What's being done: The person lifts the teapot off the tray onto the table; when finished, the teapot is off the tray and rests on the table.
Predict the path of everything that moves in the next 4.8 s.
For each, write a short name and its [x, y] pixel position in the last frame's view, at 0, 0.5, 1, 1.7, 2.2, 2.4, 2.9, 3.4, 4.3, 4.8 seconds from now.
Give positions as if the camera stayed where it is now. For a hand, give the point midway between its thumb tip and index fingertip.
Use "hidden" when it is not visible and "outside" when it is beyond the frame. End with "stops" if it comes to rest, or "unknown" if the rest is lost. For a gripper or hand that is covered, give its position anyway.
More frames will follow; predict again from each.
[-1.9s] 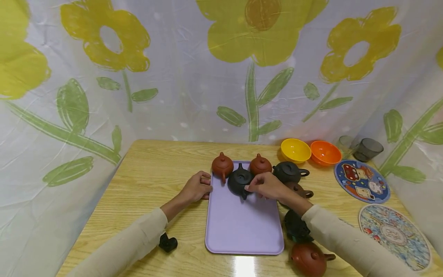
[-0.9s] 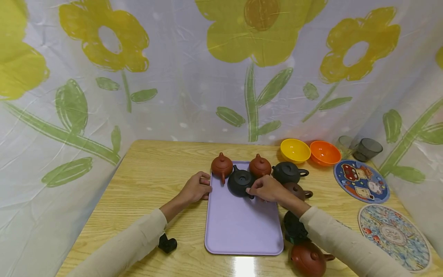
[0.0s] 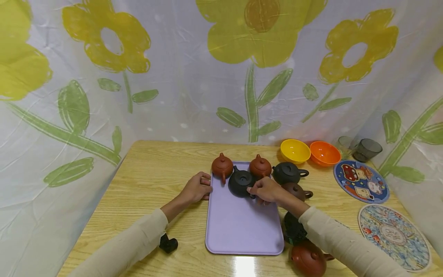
black clay teapot: [242, 183] [244, 186] [249, 185] [258, 185] [267, 183] [275, 182] [294, 179] [310, 177] [327, 186] [322, 188]
right hand: [244, 192] [247, 191] [255, 191] [266, 192] [277, 190] [285, 189] [306, 185] [322, 182] [338, 187] [333, 189]

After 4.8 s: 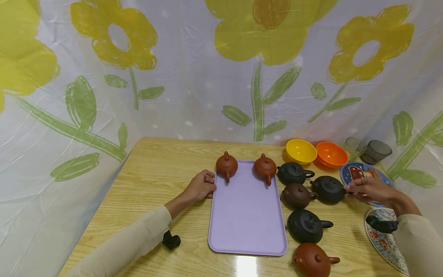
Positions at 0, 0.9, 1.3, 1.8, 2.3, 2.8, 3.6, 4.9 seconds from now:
right hand: [340, 191] [331, 184] [337, 179] [340, 172] [314, 169] [271, 173] [239, 171] [221, 176]

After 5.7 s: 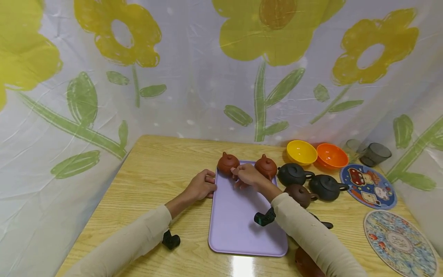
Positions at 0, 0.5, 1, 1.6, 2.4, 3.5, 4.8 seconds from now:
red clay teapot: [228, 164] [229, 164] [231, 163] [239, 163] [257, 176] [305, 193] [336, 211]
right hand: [227, 174] [230, 173] [234, 171] [244, 172] [267, 184] [320, 198] [349, 214]

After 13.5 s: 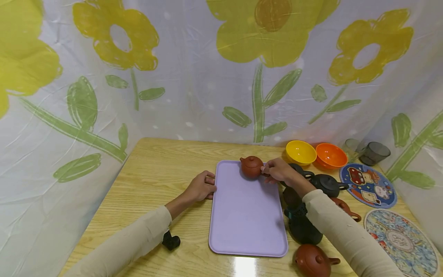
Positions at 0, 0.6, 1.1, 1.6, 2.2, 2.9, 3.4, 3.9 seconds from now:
red clay teapot: [252, 167] [253, 164] [256, 166] [264, 172] [274, 185] [309, 211] [333, 226] hidden
right hand: [256, 171] [258, 169] [262, 171] [272, 176] [285, 189] [323, 213] [347, 226] unknown

